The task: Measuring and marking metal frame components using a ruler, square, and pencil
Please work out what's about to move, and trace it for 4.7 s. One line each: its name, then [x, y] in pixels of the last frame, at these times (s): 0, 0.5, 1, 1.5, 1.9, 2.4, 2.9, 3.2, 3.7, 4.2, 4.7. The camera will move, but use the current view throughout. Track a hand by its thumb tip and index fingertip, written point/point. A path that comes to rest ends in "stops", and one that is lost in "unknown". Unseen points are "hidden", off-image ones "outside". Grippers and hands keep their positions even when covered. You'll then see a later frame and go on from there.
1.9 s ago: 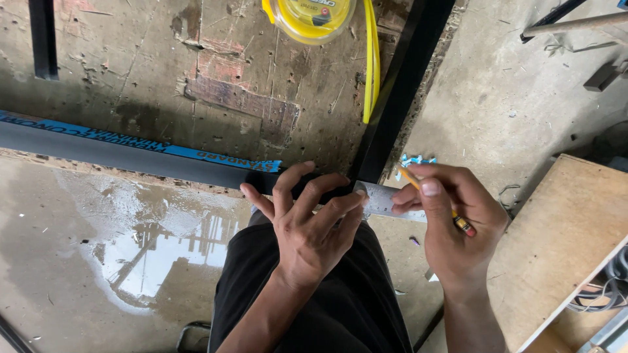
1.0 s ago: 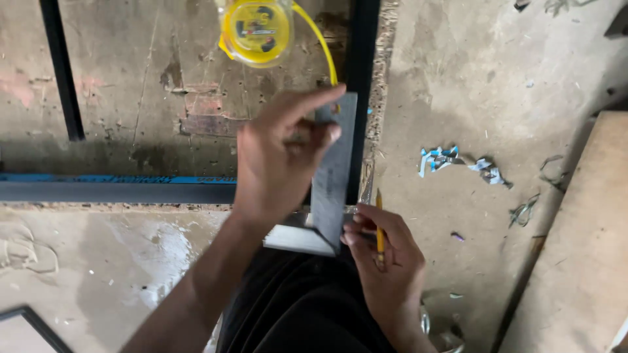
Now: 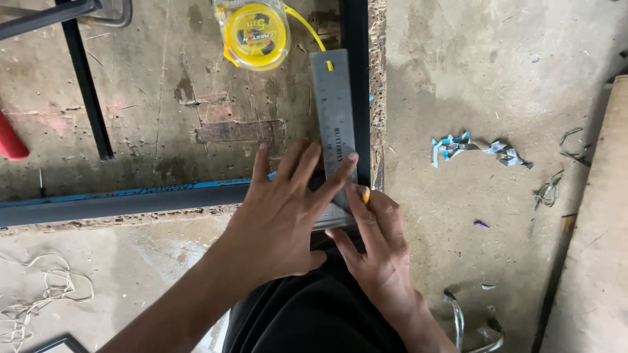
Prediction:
yellow pencil: [366, 196] [417, 206] [457, 202] [399, 196] [400, 191] [401, 191] [397, 190] [394, 189] [393, 196] [392, 197] [401, 213]
left hand: [325, 244]/[355, 160] [329, 209]/[358, 162] [323, 221]/[355, 168] [328, 222]/[355, 172] [333, 230]/[359, 173] [330, 214]/[357, 172] [330, 216]/[356, 172] [326, 217]/[356, 173] [323, 219]/[354, 172] stops
right hand: [330, 226]/[349, 189] [394, 220]/[411, 188] [415, 215]/[447, 186] [391, 182]/[380, 169] [391, 178]/[379, 167] [392, 179]/[381, 166] [387, 177]/[376, 165] [383, 175]/[375, 162] [380, 184]/[371, 173] [377, 185]/[368, 180] [386, 201]/[374, 188]

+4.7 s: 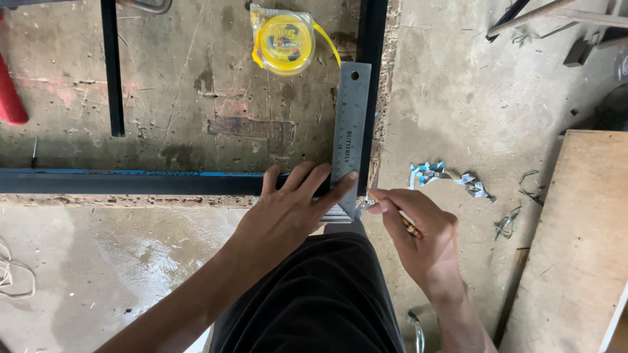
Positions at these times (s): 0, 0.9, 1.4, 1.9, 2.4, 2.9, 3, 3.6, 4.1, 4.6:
steel try square: [347, 155] [348, 153] [348, 153] [347, 154] [348, 154] [348, 154] [349, 154] [337, 165] [298, 237] [360, 220]
yellow pencil: [396, 215] [389, 215] [386, 218] [387, 216] [387, 216] [385, 219] [387, 219] [357, 251] [367, 279] [425, 213]
left hand: [316, 215]/[354, 175] [322, 210]/[353, 175] [321, 206]/[353, 175] [318, 205]/[353, 175] [318, 206]/[352, 175] [320, 209]/[353, 176] [320, 205]/[353, 175] [321, 230]/[329, 186] [347, 341]/[319, 276] [336, 215]/[284, 214]
right hand: [385, 202]/[374, 190] [378, 203]/[369, 193] [377, 205]/[368, 194] [377, 205]/[369, 193] [376, 205]/[368, 191] [374, 207]/[366, 192] [376, 207]/[368, 194] [330, 255]/[335, 226] [352, 300]/[350, 282] [428, 237]/[425, 236]

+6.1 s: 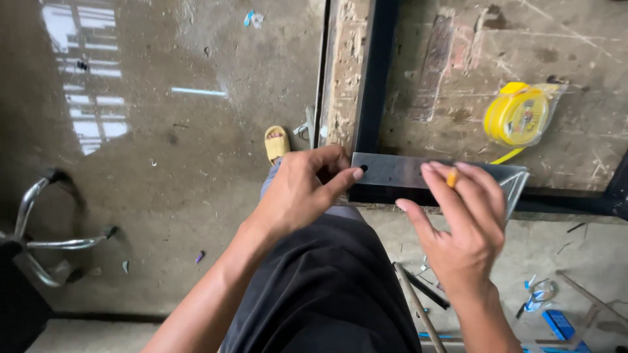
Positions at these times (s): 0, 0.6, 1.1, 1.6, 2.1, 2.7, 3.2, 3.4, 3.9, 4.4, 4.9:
steel try square: [437, 173] [438, 182] [441, 183] [444, 183] [447, 184] [457, 184] [461, 185] [461, 184] [460, 182] [460, 182] [442, 194]
yellow pencil: [451, 178] [423, 171] [425, 174] [424, 173] [446, 193] [413, 181] [407, 181] [404, 180] [402, 180] [401, 180] [522, 194]
left hand: [358, 171]/[341, 185] [357, 183]/[346, 179] [357, 189]/[350, 178] [357, 190]/[351, 178] [359, 190]/[351, 179] [357, 191]/[345, 170] [357, 191]/[349, 172] stops
right hand: [400, 195]/[427, 169] [387, 191]/[399, 167] [388, 194]/[400, 171] [384, 193]/[398, 170] [443, 185]/[409, 190] [400, 167]/[393, 168] [393, 168]/[386, 170] [390, 169]/[386, 170] [388, 168]/[385, 169] [388, 169]/[384, 169] [482, 197]/[505, 179]

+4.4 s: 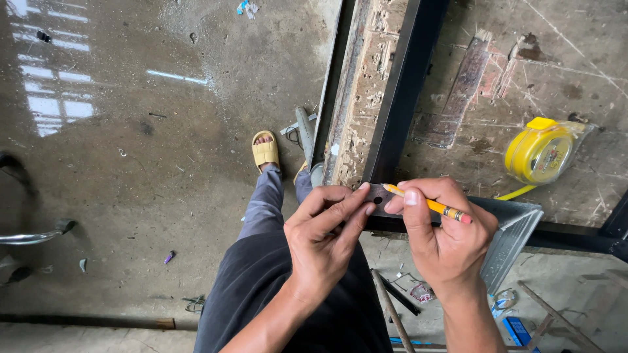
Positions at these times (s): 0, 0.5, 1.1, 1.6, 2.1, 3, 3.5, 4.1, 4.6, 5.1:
steel try square: [494, 211] [461, 218] [374, 251] [357, 198] [343, 174] [375, 158] [367, 156] [367, 158] [362, 150] [366, 167]
yellow pencil: [427, 203] [540, 222] [403, 294] [374, 272] [378, 313] [472, 299] [443, 237] stops
left hand: [370, 208]/[365, 187] [369, 210]/[362, 190] [374, 160]/[372, 148] [349, 304]/[345, 161] [320, 263]/[346, 220] [360, 252]/[372, 202] [355, 244]/[372, 201] [350, 243]/[368, 200] [347, 242]/[366, 195] [345, 249]/[376, 210]
right hand: [414, 189]/[405, 188] [497, 222]/[524, 205] [378, 290]/[391, 284] [342, 261]/[366, 274] [341, 309]/[368, 302] [435, 294]/[453, 289] [405, 240]/[419, 227] [397, 238]/[414, 224] [398, 238]/[414, 225] [399, 241]/[419, 222]

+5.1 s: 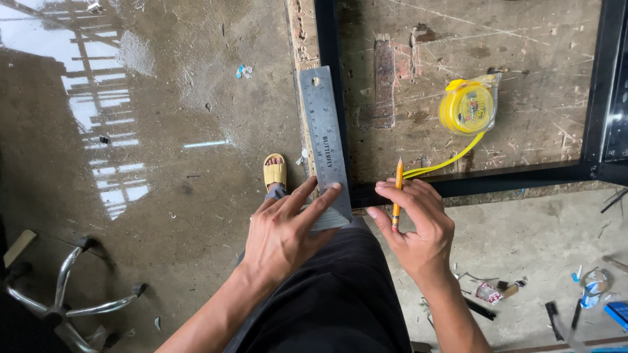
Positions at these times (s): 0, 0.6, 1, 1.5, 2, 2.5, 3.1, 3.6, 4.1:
steel try square: [327, 159] [344, 166] [357, 166] [356, 166] stops
yellow pencil: [397, 195] [389, 185] [395, 185] [390, 183] [384, 181] [375, 177] stops
left hand: [333, 228]/[340, 188] [330, 241]/[332, 175] [351, 242]/[334, 203] [346, 241]/[351, 202] [345, 240]/[349, 200] [346, 235]/[348, 199] [334, 236]/[352, 203] [342, 242]/[355, 201] [342, 237]/[356, 203]
right hand: [367, 209]/[376, 189] [351, 209]/[373, 174] [362, 207]/[379, 172] [360, 207]/[374, 173] [358, 207]/[368, 171] [355, 210]/[358, 164] [360, 212]/[360, 165] stops

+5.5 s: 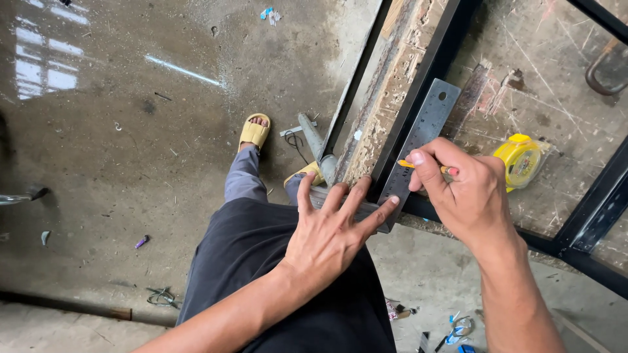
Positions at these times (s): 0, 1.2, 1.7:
yellow pencil: [430, 168] [424, 174] [404, 199]
right hand: [415, 154]/[415, 170] [408, 164]/[413, 182] [387, 191]/[402, 208]

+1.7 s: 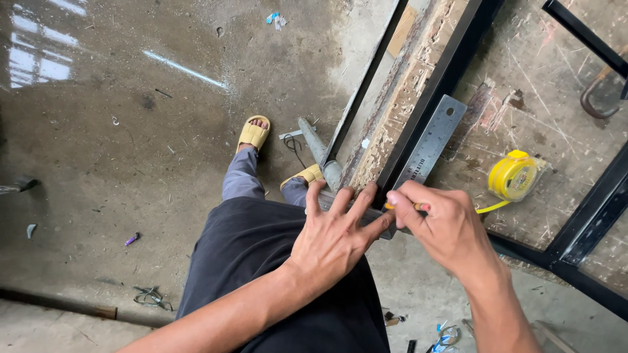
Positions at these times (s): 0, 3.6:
steel try square: [414, 172] outside
yellow pencil: [407, 207] outside
right hand: [392, 199]/[405, 216] outside

